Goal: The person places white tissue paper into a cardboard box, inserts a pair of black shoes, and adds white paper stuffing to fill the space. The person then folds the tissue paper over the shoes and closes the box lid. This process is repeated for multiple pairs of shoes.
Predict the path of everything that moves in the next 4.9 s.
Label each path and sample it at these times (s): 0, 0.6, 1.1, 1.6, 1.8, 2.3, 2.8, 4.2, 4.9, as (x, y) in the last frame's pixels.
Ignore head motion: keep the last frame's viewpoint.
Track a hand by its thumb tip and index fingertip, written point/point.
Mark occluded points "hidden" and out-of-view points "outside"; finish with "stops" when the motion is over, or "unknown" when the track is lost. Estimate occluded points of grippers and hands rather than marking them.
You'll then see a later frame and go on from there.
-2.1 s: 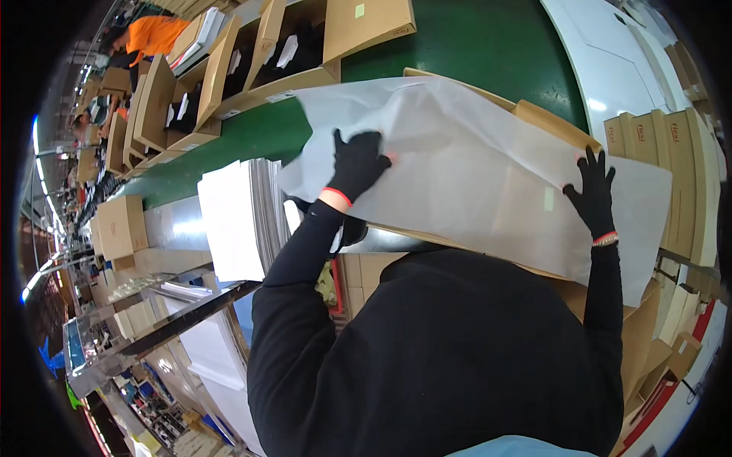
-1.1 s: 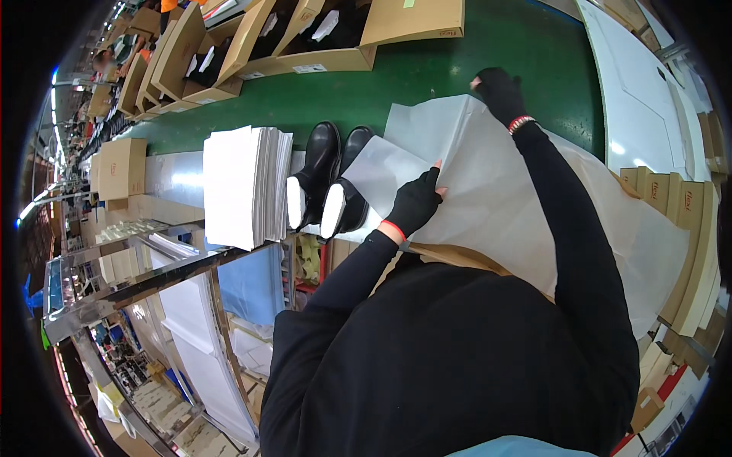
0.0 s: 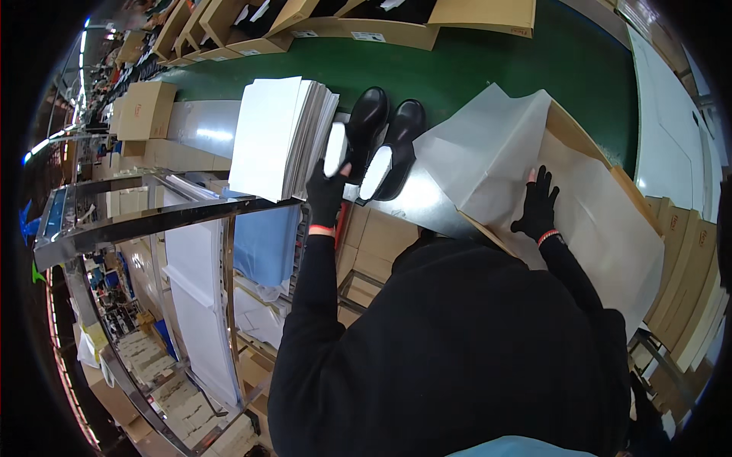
white tissue paper: (538, 200) (588, 217) (578, 215) (583, 209) (576, 209) (581, 198) (577, 215) (577, 239) (596, 258)
cardboard shoe box: (549, 189) (549, 189) (577, 207) (575, 194) (571, 198) (573, 204) (573, 206) (567, 233) (569, 238)
black ankle boot: (360, 131) (480, 193) (548, 188) (549, 158) (549, 158) (549, 158) hidden hidden hidden
white paper sheet: (264, 137) (264, 137) (264, 137) (264, 137) (264, 137) (264, 137) (264, 137) (297, 54) (563, 224)
left hand: (347, 166)/(332, 157) (441, 106)/(446, 111) (478, 196)/(492, 165) (482, 187)/(481, 168) (449, 159)/(457, 178) (434, 165)/(464, 195) (551, 206)/(550, 195) (238, 42)/(248, 28) (550, 200)/(565, 165)
right hand: (513, 230)/(531, 173) (493, 204)/(482, 150) (564, 180)/(546, 174) (519, 216)/(516, 195) (528, 247)/(523, 227) (546, 233)/(543, 210) (521, 273)/(507, 234) (482, 249)/(487, 239) (612, 328)/(623, 329)

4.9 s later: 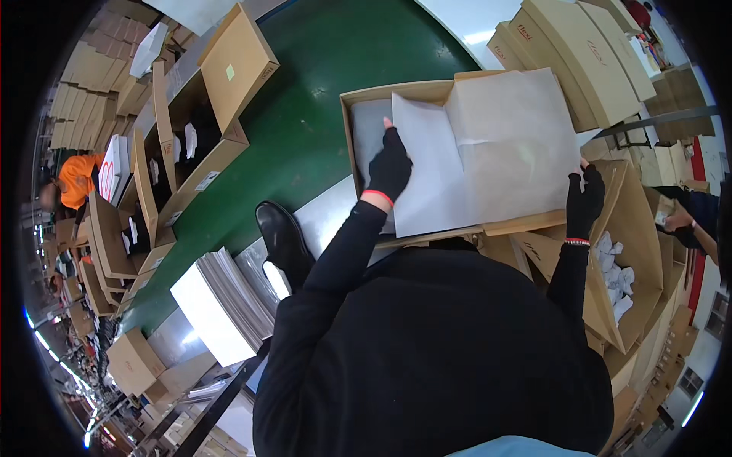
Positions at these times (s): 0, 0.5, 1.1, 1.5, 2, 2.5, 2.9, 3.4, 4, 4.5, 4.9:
white tissue paper: (492, 149) (478, 152) (499, 155) (490, 135) (420, 170) (400, 169) (400, 169) hidden hidden hidden hidden
cardboard shoe box: (457, 160) (457, 160) (457, 160) (457, 160) (457, 160) (460, 163) (452, 149) (388, 150) (601, 74) (622, 49) (624, 40)
black ankle boot: (285, 246) (284, 246) (434, 174) (439, 183) hidden hidden hidden hidden hidden hidden hidden
white paper sheet: (429, 166) (404, 133) (404, 133) (404, 133) hidden hidden hidden hidden hidden hidden hidden
cardboard shoe box: (212, 114) (212, 114) (212, 114) (212, 114) (212, 114) (212, 114) (212, 114) (212, 114) (212, 114) (212, 114) (224, 102)
left hand: (407, 158)/(387, 123) (290, 268)/(271, 234) (430, 182)/(413, 143) (418, 159)/(408, 140) (376, 217)/(365, 178) (358, 214)/(357, 205) (293, 180)/(337, 183) (373, 206)/(329, 177) (524, 143)/(512, 86) (457, 173)/(443, 136) (248, 150)/(227, 137)
right hand: (572, 174)/(582, 163) (540, 170)/(558, 159) (557, 161)/(559, 159) (547, 167)/(531, 148) (393, 192)/(371, 134) (559, 187)/(563, 180) (555, 200)/(572, 151) (462, 150)/(464, 143) (664, 145)/(658, 125) (624, 92)/(639, 67) (647, 69)/(649, 58)

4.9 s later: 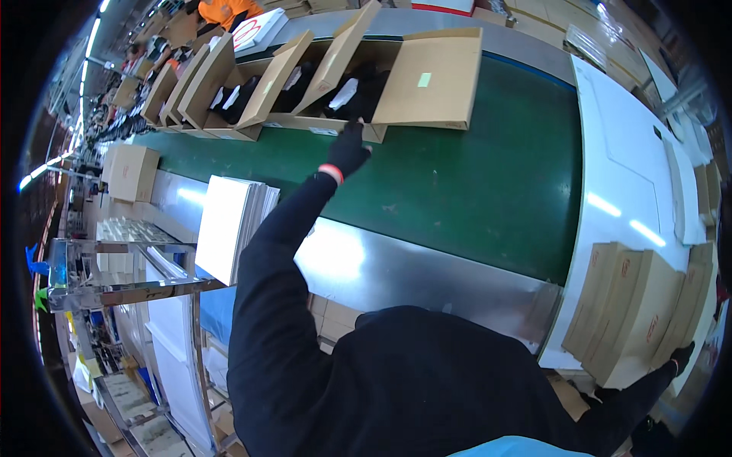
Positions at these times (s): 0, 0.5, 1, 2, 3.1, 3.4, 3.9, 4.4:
cardboard shoe box: (383, 91) (426, 126) (467, 194) (425, 182) (370, 280) (267, 331) stops
black ankle boot: (337, 101) (337, 101) (397, 185) (263, 246) (281, 239) stops
black ankle boot: (364, 97) (364, 97) (419, 213) (230, 289) (175, 337) stops
white tissue paper: hidden hidden hidden (173, 356) (173, 338) (155, 336) (199, 336) (252, 319)
left hand: (368, 150)/(362, 123) (402, 181)/(408, 176) (428, 220)/(418, 176) (296, 275)/(284, 253) (163, 332)/(162, 329) (149, 333)/(148, 325) (191, 320)/(204, 313) (145, 329)/(145, 332)
right hand: (683, 349)/(693, 342) (673, 341)/(688, 336) (687, 294)/(704, 283) (444, 235)/(440, 225) (425, 311)/(425, 295) (382, 280)/(387, 287) (286, 295)/(288, 279) (348, 268)/(354, 251)

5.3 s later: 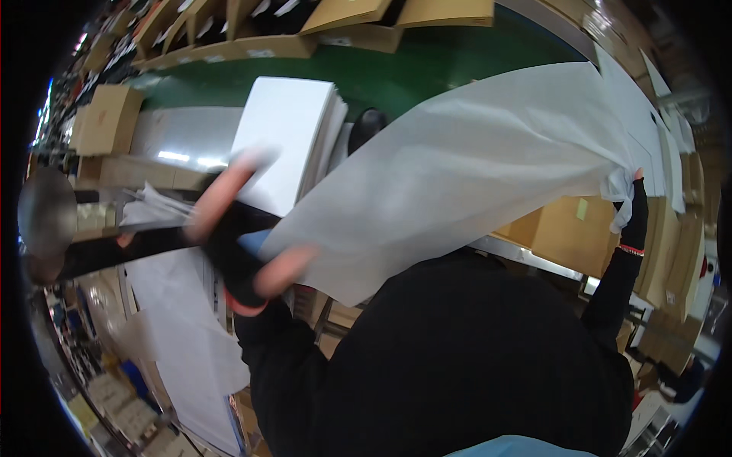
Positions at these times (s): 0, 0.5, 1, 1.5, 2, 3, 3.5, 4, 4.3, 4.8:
black ankle boot: (366, 131) (366, 131) (366, 131) (366, 131) (366, 131) (371, 149) (543, 189) (534, 189) (522, 182) (535, 185)
white tissue paper: (457, 166) (528, 174) (559, 191) (575, 199) (559, 193) (547, 197) (618, 213) (575, 213) (568, 218) (573, 214)
left hand: (294, 190)/(237, 134) (428, 88)/(439, 67) (480, 154)/(464, 119) (508, 176)/(496, 141) (503, 169)/(493, 138) (362, 182)/(337, 164) (554, 178)/(542, 125) (487, 210)/(500, 179) (479, 186)/(472, 165) (487, 113)/(483, 99)
right hand: (636, 175)/(622, 176) (648, 244)/(645, 241) (657, 240)/(672, 238) (617, 153)/(625, 145) (544, 165)/(544, 131) (516, 194)/(535, 154) (551, 225)/(544, 155) (546, 182)/(533, 179) (526, 188)/(515, 188) (576, 239)/(593, 225)

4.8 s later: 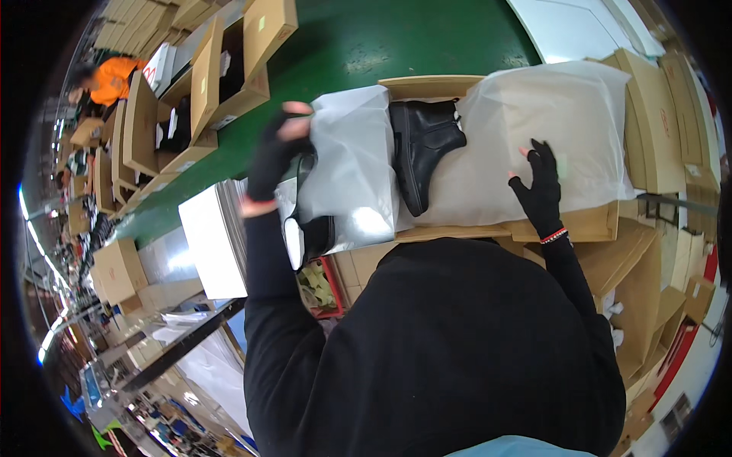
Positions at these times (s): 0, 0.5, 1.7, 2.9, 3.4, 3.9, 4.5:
black ankle boot: (309, 223) (309, 223) (309, 223) (309, 223) (309, 223) (309, 223) (366, 190)
white tissue paper: (480, 154) (510, 138) (516, 149) (518, 149) (546, 148) (536, 156) (537, 159)
white paper sheet: (208, 242) (208, 242) (211, 254) (178, 181) (442, 149) (458, 160) (456, 160)
left hand: (305, 138)/(298, 125) (453, 182)/(441, 148) (189, 263)/(188, 270) (201, 152)/(217, 147) (392, 136)/(385, 114) (427, 169)/(403, 124) (356, 204)/(341, 161)
right hand: (514, 173)/(524, 146) (394, 220)/(382, 179) (623, 202)/(630, 201) (626, 196)/(631, 202) (622, 199)/(627, 201) (622, 195)/(632, 195) (635, 190)/(640, 191)

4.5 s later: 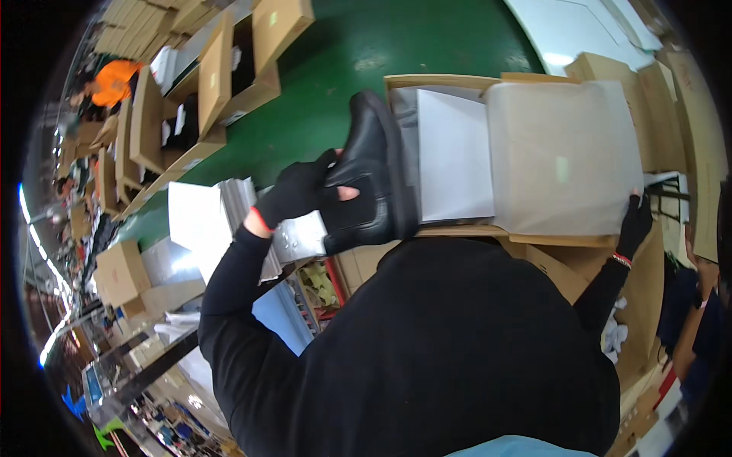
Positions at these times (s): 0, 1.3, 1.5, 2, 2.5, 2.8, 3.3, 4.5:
cardboard shoe box: (498, 158) (498, 158) (498, 158) (503, 154) (528, 140) (512, 133) (471, 168) (639, 83)
white tissue paper: (538, 158) (447, 160) (455, 156) (452, 160) (490, 147) hidden hidden hidden
left hand: (356, 196)/(343, 155) (386, 216)/(379, 171) (417, 215)/(419, 189) (413, 215)/(408, 208) (399, 134)/(418, 138) (438, 124)/(431, 126) (388, 194)/(390, 187) (322, 132)/(297, 123)
right hand: (634, 189)/(640, 190) (418, 152)/(408, 120) (412, 143)/(405, 113) (472, 118)/(476, 95) (596, 160)/(593, 146) (514, 199)/(551, 177) (532, 203)/(518, 197) (591, 75)/(620, 69)

